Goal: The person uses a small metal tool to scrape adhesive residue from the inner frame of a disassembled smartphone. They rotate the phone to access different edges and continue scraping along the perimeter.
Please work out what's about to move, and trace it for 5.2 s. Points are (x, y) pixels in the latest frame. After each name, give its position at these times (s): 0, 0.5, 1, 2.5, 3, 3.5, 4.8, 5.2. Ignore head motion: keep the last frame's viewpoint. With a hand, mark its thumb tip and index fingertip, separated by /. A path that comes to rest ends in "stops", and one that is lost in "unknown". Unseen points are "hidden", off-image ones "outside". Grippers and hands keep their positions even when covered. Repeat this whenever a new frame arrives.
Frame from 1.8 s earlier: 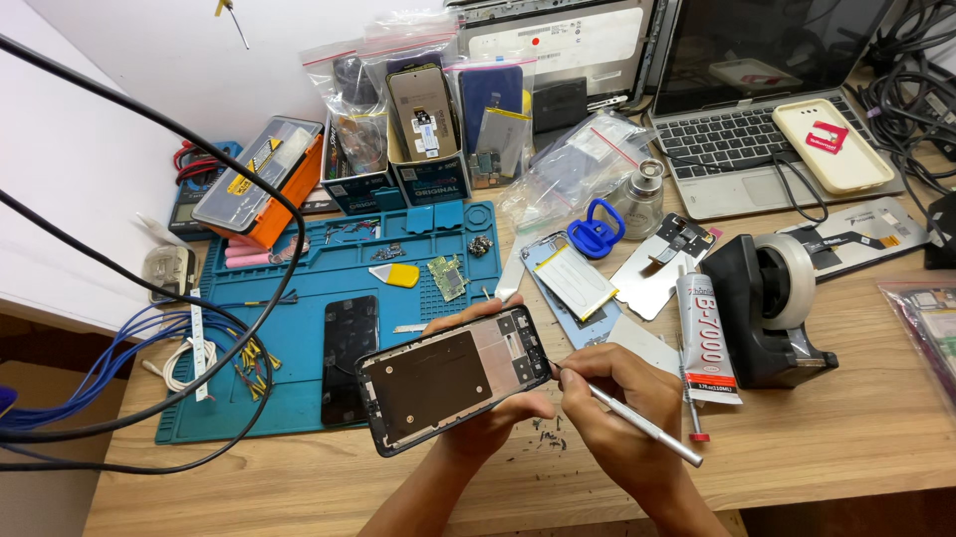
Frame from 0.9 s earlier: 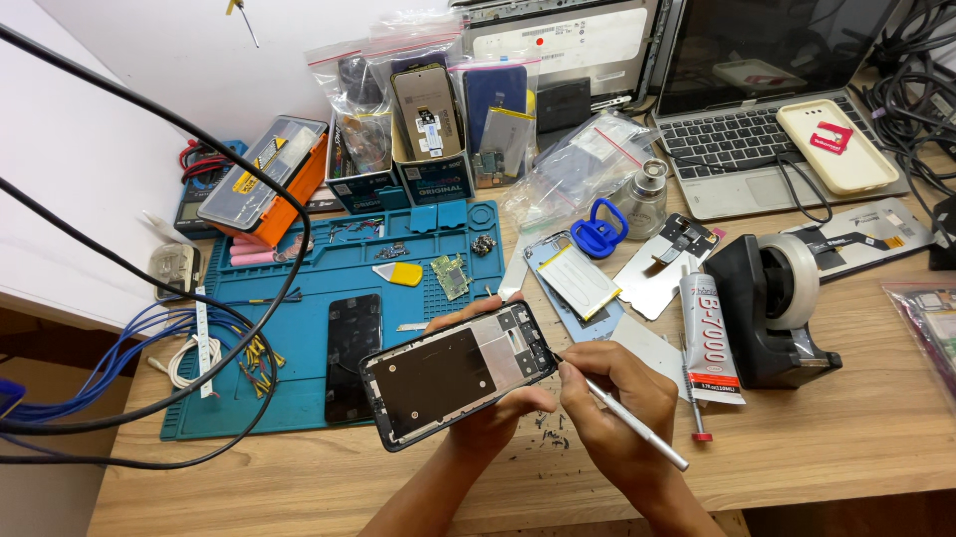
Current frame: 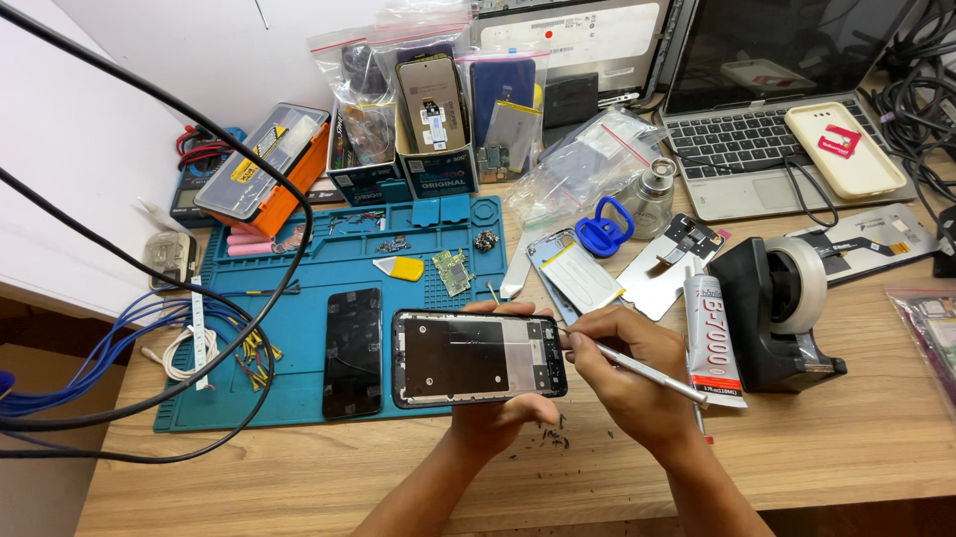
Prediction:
disassembled smartphone frame: (478, 358) (470, 356) (457, 356) (462, 362) (463, 368) stops
silver metal precision knife: (639, 368) (637, 390) (636, 414) (603, 431) (606, 420) (610, 435) (635, 413) (626, 391)
left hand: (542, 433)/(497, 320) (542, 418)/(487, 314) (529, 405)/(468, 317) (543, 416)/(485, 315) (541, 427)/(480, 317) (537, 425)/(479, 317) (540, 427)/(484, 318) (541, 432)/(488, 322)
right hand: (578, 343)/(573, 344) (577, 368)/(573, 372) (575, 377)/(573, 371) (560, 380)/(563, 378) (560, 368)/(563, 366) (564, 381)/(567, 380) (581, 366)/(580, 368) (571, 347)/(573, 341)

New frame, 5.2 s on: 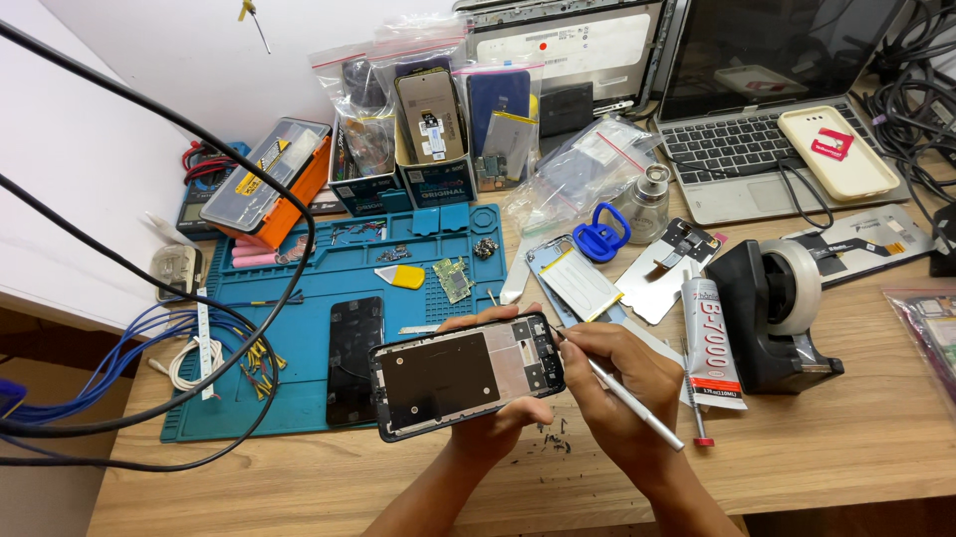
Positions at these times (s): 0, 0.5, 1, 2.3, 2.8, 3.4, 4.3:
silver metal precision knife: (623, 394) (620, 385) (625, 395) (622, 395) (632, 431) (618, 421) (635, 404)
right hand: (568, 351)/(570, 345) (566, 347)/(569, 338) (572, 357)/(569, 355) (568, 356)/(565, 353) (577, 389)/(570, 393) (567, 379)/(568, 373) (578, 372)/(575, 378)

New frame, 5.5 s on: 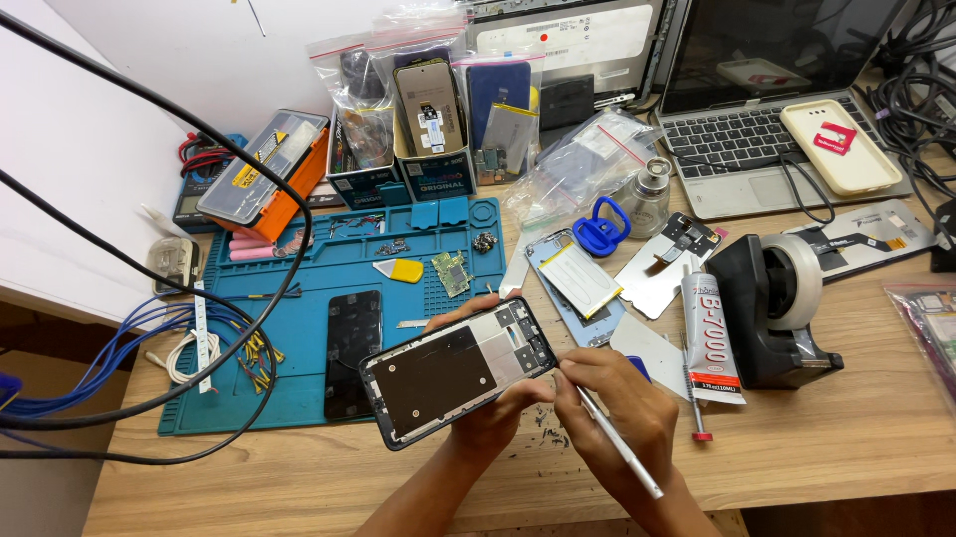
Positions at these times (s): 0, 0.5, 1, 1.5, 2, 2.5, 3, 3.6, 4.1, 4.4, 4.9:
disassembled smartphone frame: (457, 371) (454, 370) (458, 374) (456, 372) (459, 380) (464, 376) (467, 378) (466, 379) (472, 376) stops
silver metal precision knife: (611, 433) (601, 443) (595, 421) (593, 428) (587, 406) (601, 393) (607, 399) (602, 398) (609, 394) (628, 386) (624, 393)
left hand: (546, 414)/(461, 325) (540, 411)/(457, 322) (544, 427)/(463, 329) (541, 418)/(474, 322) (551, 430)/(476, 333) (546, 434)/(489, 328) (553, 436)/(492, 325) (560, 435)/(499, 321) (554, 434)/(500, 326) (548, 425)/(511, 321) (551, 431)/(498, 324)
right hand: (561, 380)/(563, 381) (559, 385)/(560, 386) (550, 366)/(556, 367) (551, 375)/(556, 373) (547, 353)/(549, 351) (553, 348)/(553, 342) (562, 350)/(561, 346) (558, 351)/(560, 346) (562, 348)/(565, 343) (571, 350)/(574, 341) (571, 352)/(574, 351)

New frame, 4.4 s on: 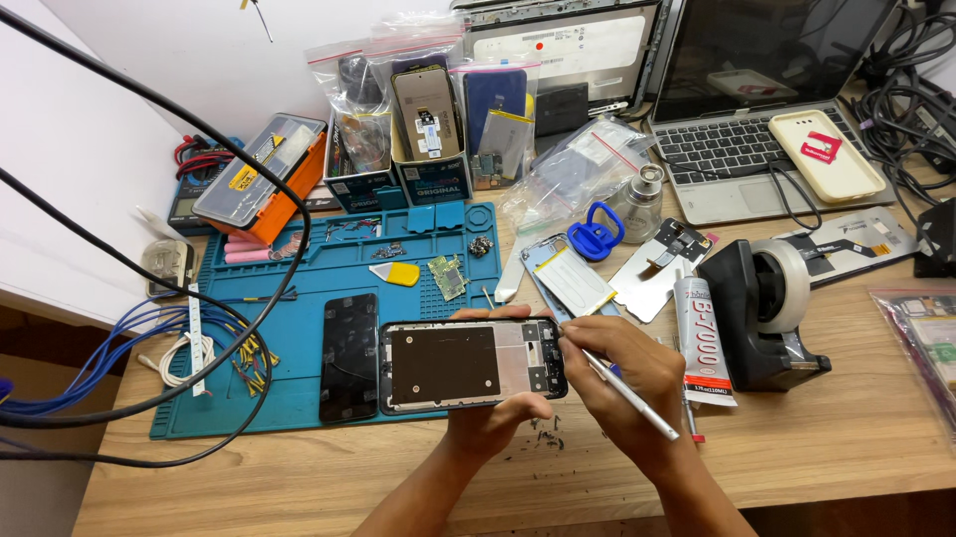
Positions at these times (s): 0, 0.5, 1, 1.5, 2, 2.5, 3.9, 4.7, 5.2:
silver metal precision knife: (621, 388) (618, 394) (622, 390) (622, 395) (615, 407) (610, 408) (609, 411) (634, 386) (642, 409)
left hand: (544, 425)/(507, 324) (546, 431)/(495, 326) (540, 427)/(496, 328) (546, 435)/(505, 328) (542, 419)/(488, 326) (538, 424)/(481, 328) (549, 429)/(490, 331) (536, 426)/(509, 328) (552, 434)/(503, 332)
right hand: (566, 352)/(568, 344) (566, 354)/(569, 353) (563, 357)/(562, 346) (573, 354)/(571, 354) (566, 363)/(568, 359) (564, 357)/(569, 352) (566, 359)/(569, 357) (571, 356)/(571, 343) (586, 372)/(579, 376)

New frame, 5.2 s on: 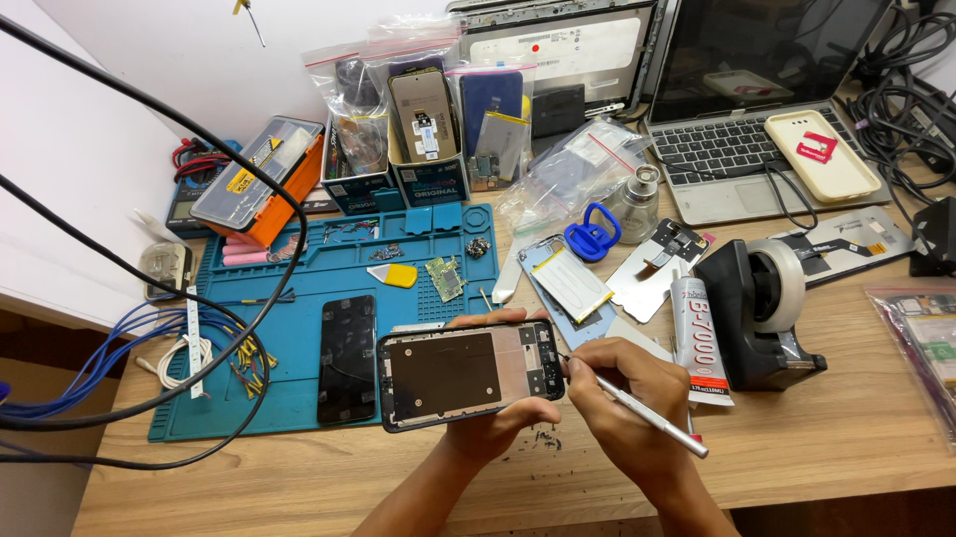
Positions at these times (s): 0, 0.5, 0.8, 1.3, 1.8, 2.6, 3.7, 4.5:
disassembled smartphone frame: (471, 374) (465, 359) (468, 364) (472, 378) (482, 384) (467, 379) (448, 391) (519, 402)
silver metal precision knife: (638, 407) (636, 392) (628, 373) (621, 378) (625, 375) (627, 404) (665, 382) (654, 355)
left hand: (548, 432)/(499, 331) (533, 414)/(486, 320) (542, 425)/(504, 320) (559, 437)/(512, 325) (567, 441)/(517, 329) (551, 436)/(496, 318) (549, 432)/(444, 341) (487, 319)/(548, 325)
right hand: (582, 371)/(575, 375) (576, 363)/(565, 351) (565, 345)/(562, 339) (565, 345)/(563, 338) (572, 346)/(568, 345) (571, 379)/(569, 388) (615, 340)/(599, 327) (594, 353)/(613, 342)

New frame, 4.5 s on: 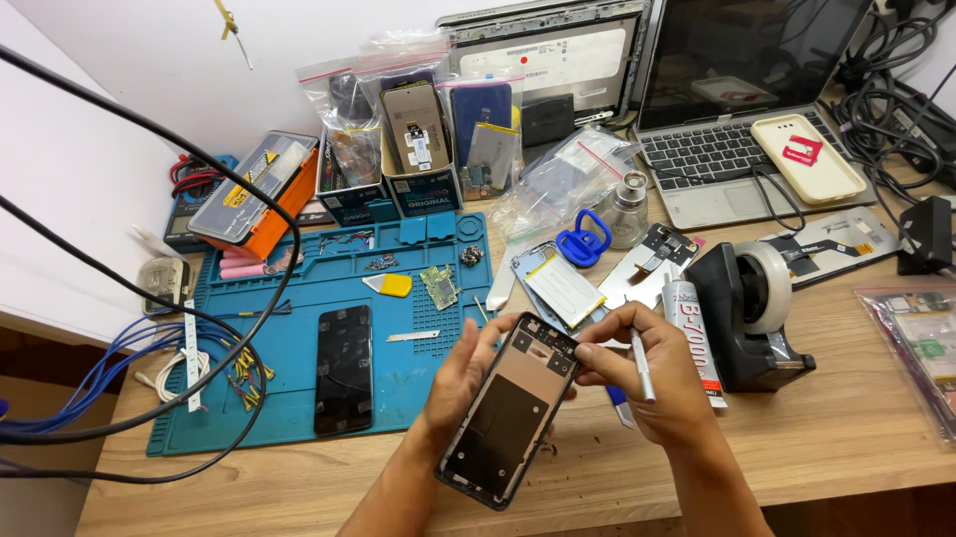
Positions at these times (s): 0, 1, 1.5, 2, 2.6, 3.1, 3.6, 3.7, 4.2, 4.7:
disassembled smartphone frame: (509, 410) (525, 406) (528, 408) (531, 407) (530, 409) (533, 412) (520, 416) (517, 418) (519, 426) (530, 420)
silver metal precision knife: (641, 359) (613, 379) (610, 381) (603, 379) (600, 378) (613, 387) (629, 373) (636, 368) (645, 366) (615, 400)
left hand: (476, 329)/(536, 332) (475, 339)/(522, 325) (480, 342)/(520, 325) (482, 344)/(519, 327) (484, 344)/(522, 329) (486, 346)/(527, 331) (486, 340)/(535, 331) (487, 341)/(539, 333) (499, 346)/(547, 339) (499, 354)/(537, 341)
right hand: (582, 359)/(601, 348) (566, 355)/(563, 342) (567, 361)/(564, 342) (563, 359)/(564, 339) (564, 356)/(563, 338) (572, 360)/(575, 346) (578, 361)/(571, 343) (583, 360)/(575, 346) (586, 362)/(579, 350) (581, 363)/(577, 366)

